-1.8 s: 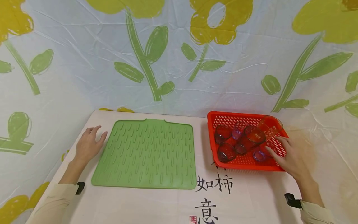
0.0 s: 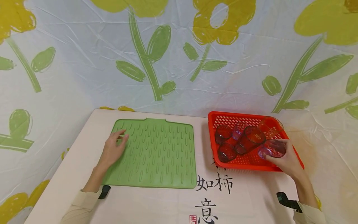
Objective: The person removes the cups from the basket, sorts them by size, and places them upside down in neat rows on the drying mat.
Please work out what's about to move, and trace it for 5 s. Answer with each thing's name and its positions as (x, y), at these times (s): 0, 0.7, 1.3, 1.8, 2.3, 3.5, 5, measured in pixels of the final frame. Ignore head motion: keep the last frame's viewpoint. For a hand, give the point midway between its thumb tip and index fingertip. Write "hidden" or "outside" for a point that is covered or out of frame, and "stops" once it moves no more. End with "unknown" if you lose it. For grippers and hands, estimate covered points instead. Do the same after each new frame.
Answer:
small blue glass cup: (272, 150) (276, 150) (252, 148) (231, 145) (213, 144) (191, 142) (174, 139)
left hand: (127, 133) (138, 133) (152, 134) (164, 135) (178, 137) (190, 147) (176, 137)
right hand: (273, 149) (273, 148) (250, 147) (228, 144) (209, 142) (189, 139) (176, 143)

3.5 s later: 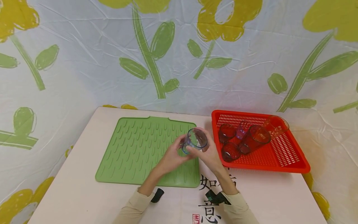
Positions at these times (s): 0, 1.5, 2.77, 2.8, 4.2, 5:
small blue glass cup: (194, 141) (178, 138) (167, 129) (166, 128) (146, 121) (136, 122)
left hand: (193, 146) (179, 136) (146, 127) (144, 128) (111, 137) (113, 139)
right hand: (193, 138) (179, 142) (164, 128) (164, 127) (143, 120) (134, 121)

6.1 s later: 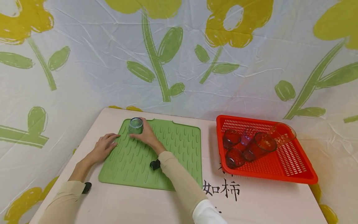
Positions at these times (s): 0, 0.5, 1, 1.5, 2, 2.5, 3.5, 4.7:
right hand: (133, 126) (129, 126) (131, 127) (136, 129) (143, 134) (153, 137) (192, 138) (232, 152)

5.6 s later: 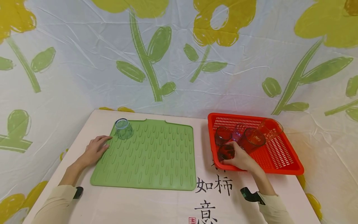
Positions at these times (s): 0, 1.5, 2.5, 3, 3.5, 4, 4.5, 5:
small dark gray glass cup: (226, 154) (212, 136) (181, 135) (171, 137) (168, 138) (167, 137) (164, 139) (162, 136)
left hand: (109, 142) (119, 142) (152, 138) (165, 142) (167, 142) (161, 136) (165, 137) (152, 135)
right hand: (225, 154) (208, 133) (177, 133) (166, 134) (168, 134) (168, 137) (160, 143) (159, 137)

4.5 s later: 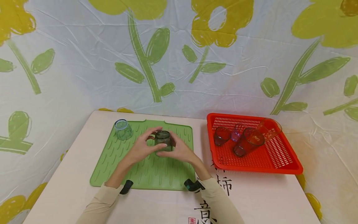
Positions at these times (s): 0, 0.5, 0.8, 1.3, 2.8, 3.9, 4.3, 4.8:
small dark gray glass cup: (163, 140) (161, 137) (160, 133) (155, 128) (143, 129) stops
left hand: (164, 137) (151, 135) (142, 137) (125, 141) (113, 146) stops
right hand: (159, 143) (158, 137) (158, 131) (152, 128) (140, 129) (141, 130) (146, 133) (155, 133)

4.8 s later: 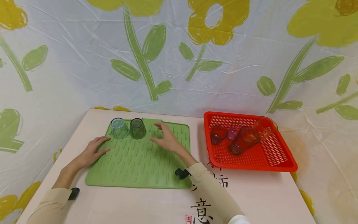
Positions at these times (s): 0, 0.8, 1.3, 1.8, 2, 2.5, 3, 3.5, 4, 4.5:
right hand: (152, 131) (177, 128) (198, 123) (215, 125) (217, 127) (217, 131) (216, 134) (216, 132) (215, 130) (214, 126)

